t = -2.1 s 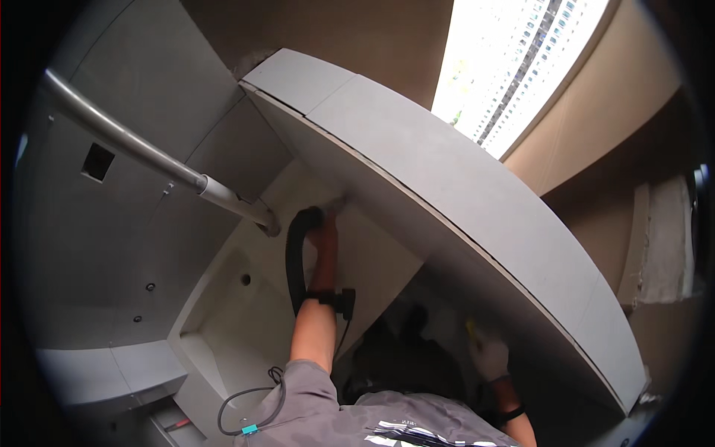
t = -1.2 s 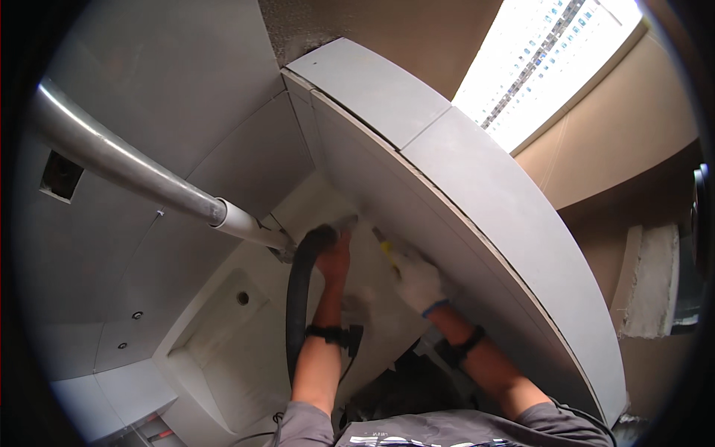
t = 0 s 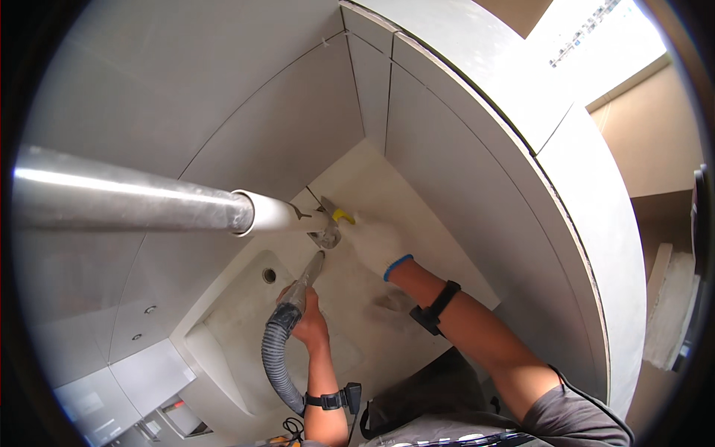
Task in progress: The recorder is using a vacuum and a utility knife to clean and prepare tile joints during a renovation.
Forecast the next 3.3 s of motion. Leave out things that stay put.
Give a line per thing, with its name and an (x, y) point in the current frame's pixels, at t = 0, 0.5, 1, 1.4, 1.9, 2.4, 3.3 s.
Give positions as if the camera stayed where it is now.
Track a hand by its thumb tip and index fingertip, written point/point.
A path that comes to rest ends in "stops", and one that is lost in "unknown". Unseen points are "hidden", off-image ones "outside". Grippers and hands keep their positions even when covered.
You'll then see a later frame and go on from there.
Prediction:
gray vacuum hose with foil-wrapped nozzle: (287, 313) (262, 305) (225, 266) (230, 264) (239, 274) (219, 275) (244, 254)
yellow utility knife: (340, 213) (330, 203) (326, 215) (336, 199) (320, 199) (332, 216) (297, 216)
left hand: (309, 289)/(297, 286) (288, 275)/(276, 271) (279, 230)/(261, 218) (276, 228)/(265, 217) (266, 246)/(252, 240) (273, 233)/(264, 219) (265, 241)/(252, 239)
right hand: (351, 229)/(349, 220) (338, 208)/(338, 208) (343, 221)/(341, 216) (342, 211)/(342, 210) (331, 207)/(332, 207) (349, 226)/(347, 222) (310, 244)/(304, 219)

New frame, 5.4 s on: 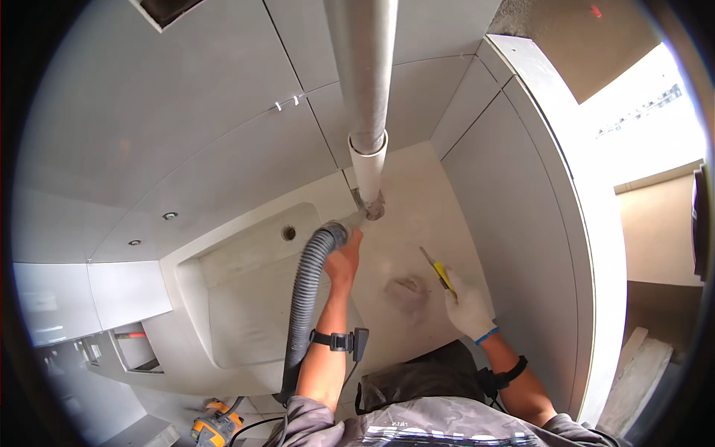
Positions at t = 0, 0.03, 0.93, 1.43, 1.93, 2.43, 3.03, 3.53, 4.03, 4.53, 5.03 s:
gray vacuum hose with foil-wrapped nozzle: (333, 235) (336, 237) (324, 293) (344, 324) (346, 354) (346, 373) (428, 311) (483, 334) (439, 306) (452, 315) (446, 318)
yellow utility knife: (440, 273) (441, 274) (427, 288) (416, 251) (377, 228) (409, 250) (497, 364) (502, 376) (493, 327) (492, 328) (504, 341)
left hand: (359, 229)/(346, 227) (363, 233)/(349, 230) (351, 284)/(344, 277) (363, 325)/(357, 312) (365, 349)/(357, 337) (369, 366)/(360, 359) (443, 320)/(441, 313) (492, 336)/(490, 322) (464, 310)/(459, 295) (474, 318)/(468, 304) (468, 320)/(464, 305)
right hand: (449, 292)/(446, 267) (450, 293)/(447, 267) (422, 309)/(435, 289) (413, 267)/(422, 256) (376, 250)/(384, 236) (408, 264)/(415, 242) (496, 375)/(505, 361) (498, 388)/(507, 376) (489, 348)/(497, 332) (488, 351)/(494, 336) (504, 355)/(506, 342)

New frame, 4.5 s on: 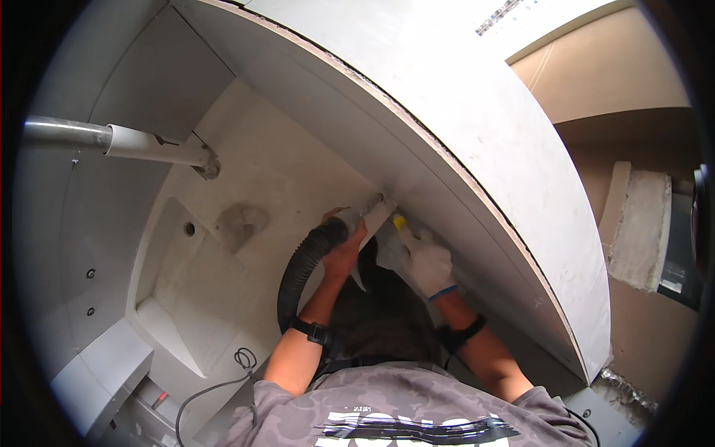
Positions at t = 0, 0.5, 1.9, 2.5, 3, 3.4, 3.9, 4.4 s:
gray vacuum hose with foil-wrapped nozzle: (333, 230) (327, 236) (313, 228) (317, 222) (224, 123) (217, 123) (212, 150) (239, 124)
yellow utility knife: (400, 223) (417, 234) (393, 214) (391, 206) (370, 185) (301, 148) (243, 92) (303, 145)
left hand: (362, 222)/(346, 210) (356, 228)/(341, 214) (343, 212)/(331, 205) (347, 206)/(329, 196) (249, 105)/(232, 113) (239, 113)/(228, 119) (231, 132)/(221, 136) (260, 113)/(245, 114)
right hand: (409, 251)/(407, 231) (424, 250)/(423, 234) (401, 231)/(405, 213) (398, 223)/(402, 207) (380, 202)/(380, 183) (313, 169)/(312, 146) (252, 108)/(254, 100) (315, 167)/(313, 151)

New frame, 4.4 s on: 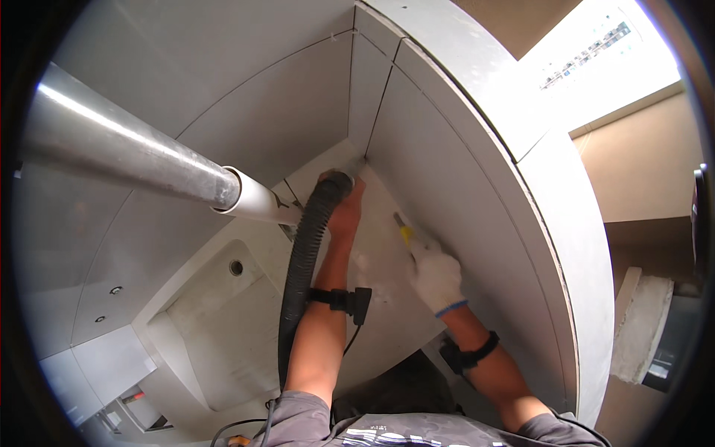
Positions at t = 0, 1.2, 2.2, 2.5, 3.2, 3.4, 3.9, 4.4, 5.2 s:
gray vacuum hose with foil-wrapped nozzle: (335, 184) (311, 184) (372, 291) (379, 317) (334, 374) (323, 374) (290, 364) (289, 361) (361, 297)
yellow utility knife: (406, 234) (448, 303) (489, 352) (490, 356) (453, 310) (440, 307) (449, 314) (668, 290) (494, 343)
left hand: (362, 181)/(344, 176) (336, 156)/(332, 167) (399, 261)/(390, 263) (408, 293)/(398, 292) (379, 352)/(369, 338) (370, 353)/(360, 340) (323, 340)/(328, 328) (325, 334)/(327, 322) (397, 279)/(376, 275)
right hand: (415, 259)/(415, 242) (453, 321)/(456, 297) (490, 366)/(496, 350) (488, 370)/(496, 354) (441, 328)/(449, 314) (437, 323)/(444, 309) (448, 333)/(454, 319) (646, 296)/(651, 288) (491, 354)/(499, 342)

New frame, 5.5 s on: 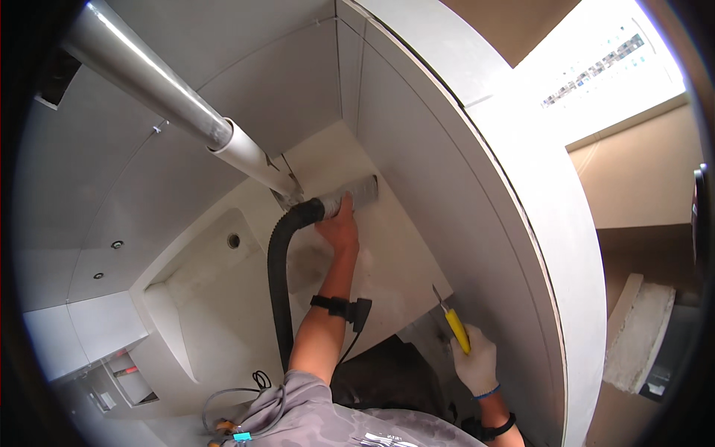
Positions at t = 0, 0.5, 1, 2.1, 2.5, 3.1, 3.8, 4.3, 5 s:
gray vacuum hose with foil-wrapped nozzle: (311, 210) (304, 170) (302, 171) (278, 137) (265, 130) (346, 228) (271, 398) (187, 393) (144, 358)
yellow utility knife: (455, 326) (462, 323) (465, 319) (459, 326) (464, 326) (463, 322) (449, 351) (423, 389) (331, 446)
left hand: (343, 193)/(329, 194) (324, 141)/(320, 151) (326, 137)/(319, 144) (307, 83)/(305, 93) (300, 70)/(292, 79) (372, 208)/(358, 211) (275, 378)/(266, 381) (187, 381)/(185, 383) (147, 356)/(147, 359)
right hand: (454, 340)/(462, 327) (459, 335)/(468, 323) (462, 332)/(471, 319) (457, 339)/(466, 326) (460, 341)/(468, 326) (462, 337)/(468, 323) (456, 362)/(457, 349) (426, 401)/(431, 389) outside/(334, 446)

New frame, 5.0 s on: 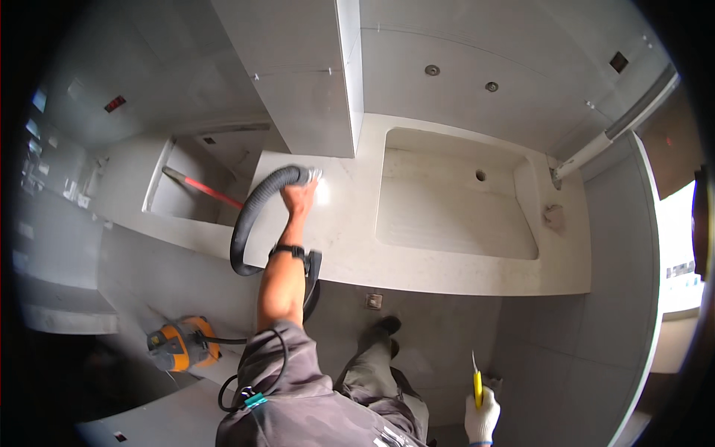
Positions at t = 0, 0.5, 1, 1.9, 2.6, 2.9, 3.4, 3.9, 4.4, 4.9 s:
gray vacuum hose with foil-wrapped nozzle: (297, 175) (261, 173) (289, 155) (275, 166) (265, 169) (267, 170) (268, 161) (310, 171) (348, 159) (367, 163)
yellow utility knife: (478, 386) (358, 237) (349, 200) (343, 171) (337, 175) (329, 173) (332, 192) (355, 242) (368, 246) (385, 239)
left hand: (306, 176)/(300, 179) (291, 182)/(283, 177) (312, 165)/(305, 153) (302, 174)/(293, 161) (294, 176)/(285, 167) (296, 175)/(288, 166) (296, 170)/(289, 160) (331, 185)/(327, 173) (357, 160)/(351, 152) (370, 157)/(359, 148)
right hand: (469, 397)/(478, 388) (362, 253)/(372, 244) (358, 216)/(362, 207) (347, 176)/(348, 185) (338, 176)/(344, 186) (328, 176)/(335, 187) (333, 198)/(341, 206) (356, 268)/(361, 251) (363, 269)/(373, 253) (383, 259)/(394, 242)

